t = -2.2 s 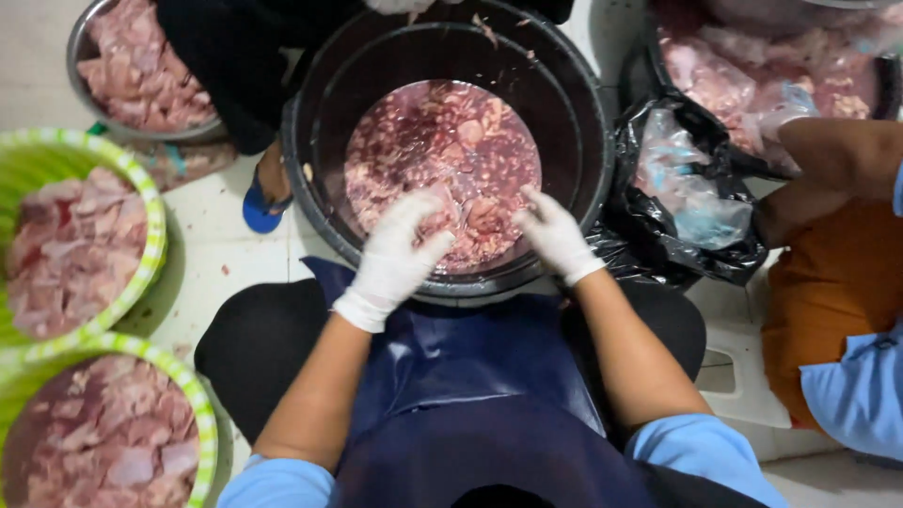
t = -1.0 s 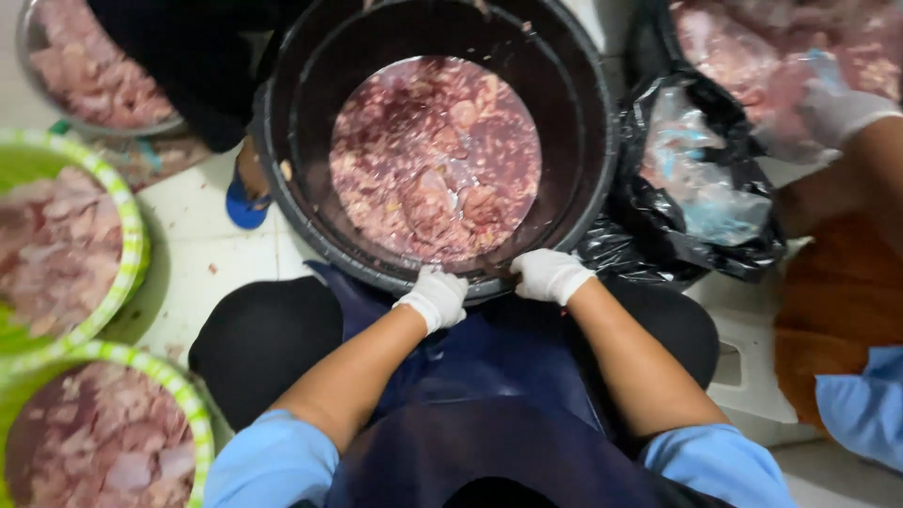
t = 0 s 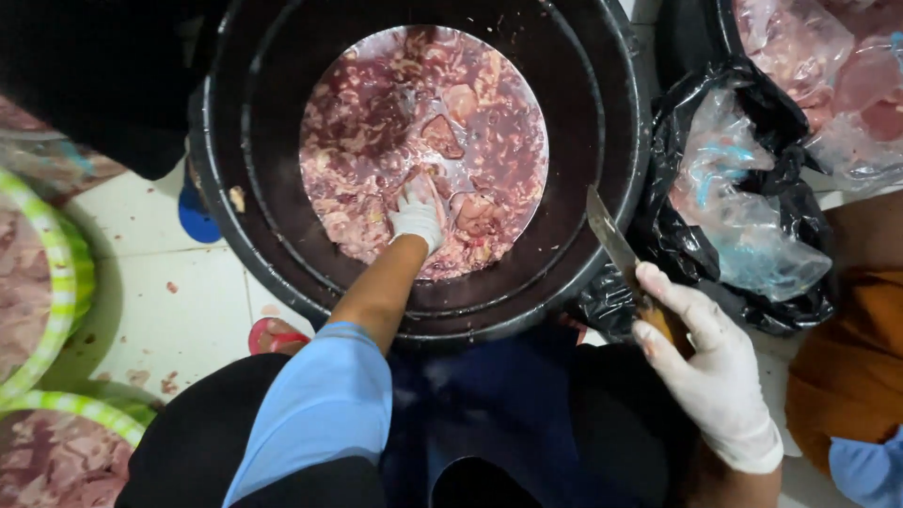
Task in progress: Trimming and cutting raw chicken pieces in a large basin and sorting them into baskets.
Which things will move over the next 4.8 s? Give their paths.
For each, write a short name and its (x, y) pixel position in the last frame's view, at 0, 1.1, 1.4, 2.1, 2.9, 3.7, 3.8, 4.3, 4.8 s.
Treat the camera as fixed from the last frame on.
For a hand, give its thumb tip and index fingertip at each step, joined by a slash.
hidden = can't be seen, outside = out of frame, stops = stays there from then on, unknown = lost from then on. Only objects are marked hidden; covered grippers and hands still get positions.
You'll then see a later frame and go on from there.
wooden-handled knife: (634, 275) (617, 258) (615, 275) (670, 373) (506, 327) (494, 289) (502, 286) (467, 310) (478, 295)
raw chicken piece: hidden hidden hidden (422, 197) (452, 245) (464, 236) (462, 239) stops
left hand: (441, 228)/(424, 189) (443, 173)/(453, 156) (448, 196)/(453, 186) (431, 226)/(422, 205) (477, 266)/(464, 238) (481, 262)/(463, 237) (482, 261)/(463, 235) (479, 277)/(470, 248) (478, 276)/(470, 233)
right hand: (641, 328)/(648, 276) (639, 309)/(638, 263) (630, 333)/(636, 277) (655, 388)/(641, 309) (502, 299)/(484, 254) (485, 268)/(475, 222) (493, 253)/(476, 223) (466, 306)/(457, 242) (470, 295)/(467, 237)

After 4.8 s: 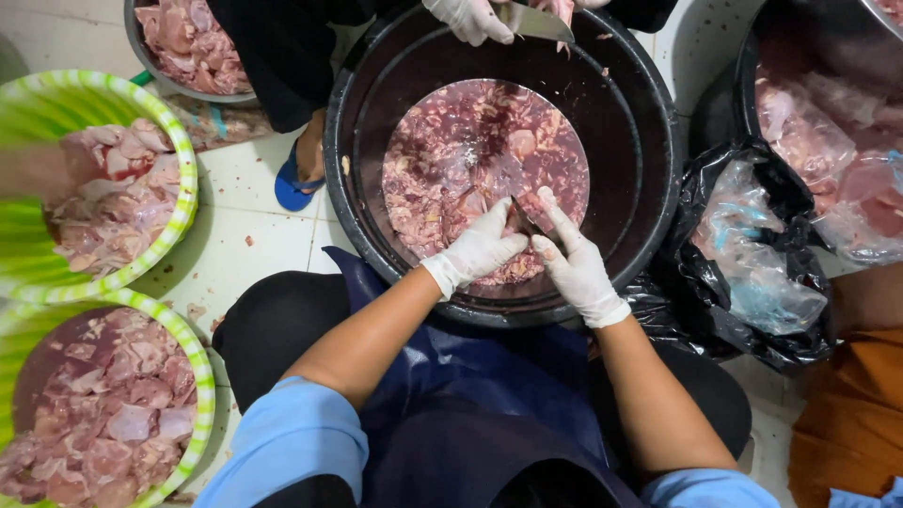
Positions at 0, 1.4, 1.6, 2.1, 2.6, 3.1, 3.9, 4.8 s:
wooden-handled knife: (540, 237) (566, 234) (558, 240) (584, 225) (586, 235) (583, 233) (545, 255) (620, 211)
raw chicken piece: (523, 214) (529, 228) (531, 228) (537, 204) (542, 224) (535, 228) (512, 226) (503, 251)
left hand: (534, 241)/(532, 209) (520, 257)/(527, 209) (513, 248)/(527, 209) (521, 220)/(509, 180) (529, 224)/(533, 200) (512, 199)/(517, 194) (530, 234)/(520, 197) (509, 250)/(509, 230)
right hand: (534, 236)/(541, 191) (567, 202)/(557, 206) (549, 213)/(538, 218) (555, 246)/(559, 204) (564, 240)/(564, 200) (555, 240)/(561, 225) (541, 235)/(530, 204) (617, 184)/(619, 174)

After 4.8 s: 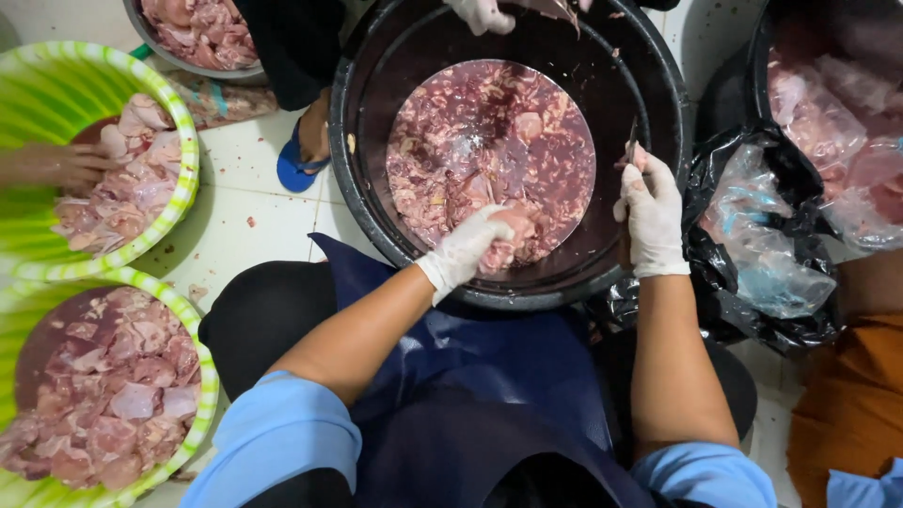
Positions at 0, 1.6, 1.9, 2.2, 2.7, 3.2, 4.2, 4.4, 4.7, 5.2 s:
wooden-handled knife: (629, 190) hidden (713, 229) (728, 197) (779, 201) (783, 210) (582, 275) (556, 265) (553, 250) (570, 234)
raw chicken piece: (508, 233) (44, 415) hidden hidden hidden hidden hidden hidden hidden hidden
raw chicken piece: (528, 126) (528, 126) (528, 126) (528, 126) (530, 124) (532, 141) (539, 210) (525, 212) (518, 205) (532, 203)
left hand: (515, 231)/(514, 211) (49, 384)/(54, 375) (238, 179)/(230, 171) (479, 198)/(476, 186) (519, 139)/(530, 131) (514, 175)/(507, 160) (547, 203)/(522, 183) (544, 217)/(516, 196) (536, 217)/(509, 188) (537, 220)/(526, 186)

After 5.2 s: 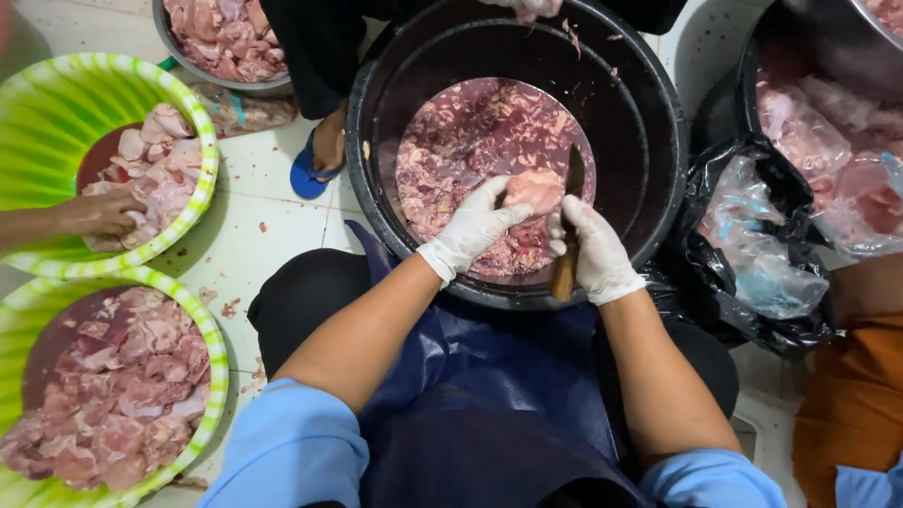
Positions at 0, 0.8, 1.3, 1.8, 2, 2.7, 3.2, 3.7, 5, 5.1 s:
wooden-handled knife: (570, 222) (571, 236) (582, 246) (554, 243) (552, 240) (567, 247) (565, 237) (555, 233) (530, 221) (541, 247)
raw chicken piece: (535, 192) (541, 216) (536, 216) (531, 221) (532, 220) (528, 221) (509, 194) (512, 199) (501, 224) (510, 224)
left hand: (539, 210)/(528, 180) (544, 213)/(530, 184) (550, 229)/(542, 197) (548, 248)/(545, 208) (545, 254)/(544, 209) (548, 243)/(532, 203) (529, 213)/(517, 170) (539, 215)/(531, 174) (510, 195)/(507, 206) (514, 195)/(510, 203)
right hand: (564, 196)/(556, 208) (534, 244)/(556, 196) (587, 206)/(569, 183) (535, 243)/(544, 182) (536, 240)/(544, 192) (565, 212)/(550, 182) (549, 241)/(546, 217) (542, 238)/(543, 223) (523, 221)/(525, 219) (535, 216)/(526, 224)

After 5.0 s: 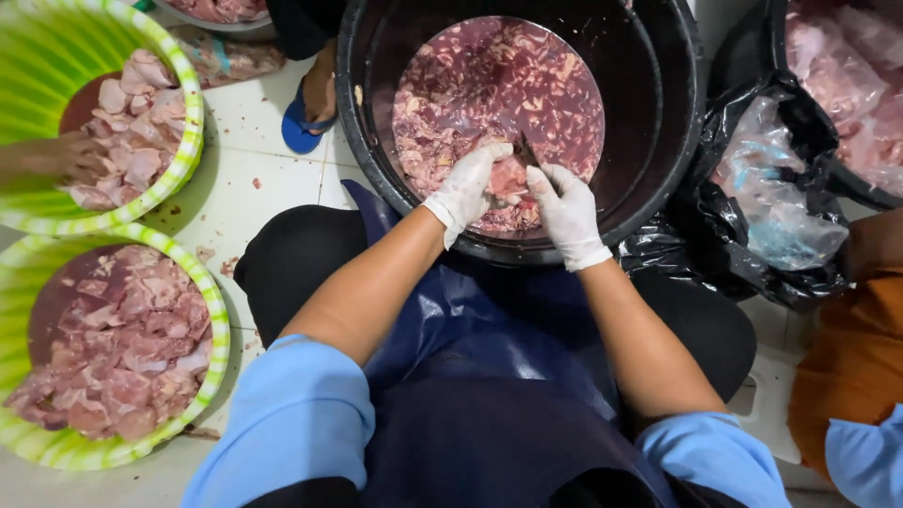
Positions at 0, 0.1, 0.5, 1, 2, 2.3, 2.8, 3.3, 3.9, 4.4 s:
wooden-handled knife: (538, 172) (548, 201) (575, 196) (556, 187) (543, 184) (538, 183) (562, 203) (597, 162) (592, 211) (564, 208)
raw chicken piece: (506, 176) (515, 175) (518, 152) (510, 159) (506, 160) (505, 162) (534, 186) (513, 183) (521, 181) (529, 178)
left hand: (516, 145)/(512, 157) (520, 145)/(516, 154) (526, 161)/(516, 134) (524, 164)/(514, 150) (529, 181)/(522, 175) (530, 184)/(525, 179) (544, 167)/(538, 166) (517, 201)/(508, 181) (527, 173)/(527, 154) (535, 176)/(529, 169)
right hand: (530, 173)/(532, 171) (542, 167)/(533, 176) (566, 187)/(561, 202) (536, 187)/(546, 182) (541, 185)/(540, 148) (525, 186)/(528, 152) (558, 159)/(560, 145) (587, 137)/(592, 122) (573, 169)/(566, 157) (529, 199)/(529, 175)

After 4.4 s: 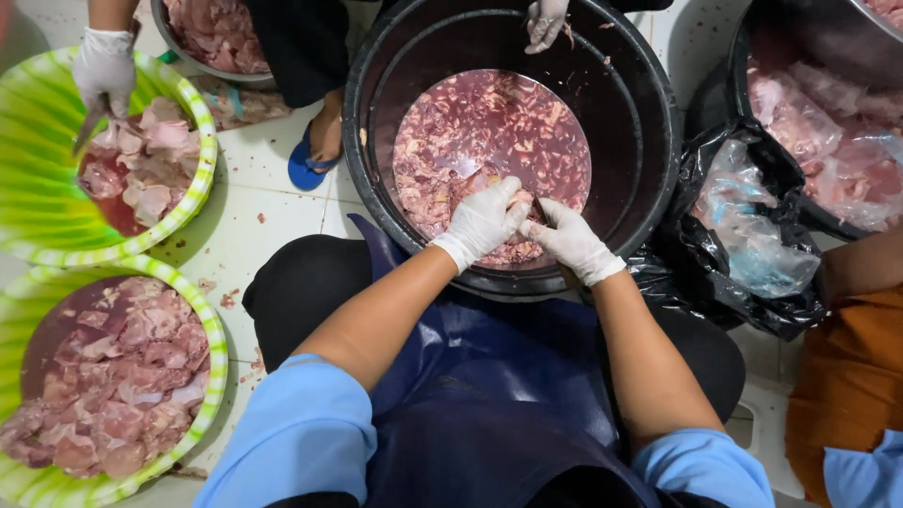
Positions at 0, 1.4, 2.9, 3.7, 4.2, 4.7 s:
wooden-handled knife: (553, 234) (575, 209) (556, 217) (542, 193) (588, 196) (582, 229)
raw chicken piece: (519, 206) (517, 195) (520, 193) (519, 189) (517, 182) (514, 178)
left hand: (525, 204)/(519, 198) (542, 186)/(528, 179) (551, 205)/(535, 180) (535, 201)/(518, 183) (543, 191)/(530, 175) (522, 167)/(520, 153)
right hand: (520, 226)/(519, 204) (577, 180)/(564, 198) (558, 189)/(549, 194) (541, 185)/(539, 176) (593, 160)/(586, 174) (572, 193)/(576, 196)

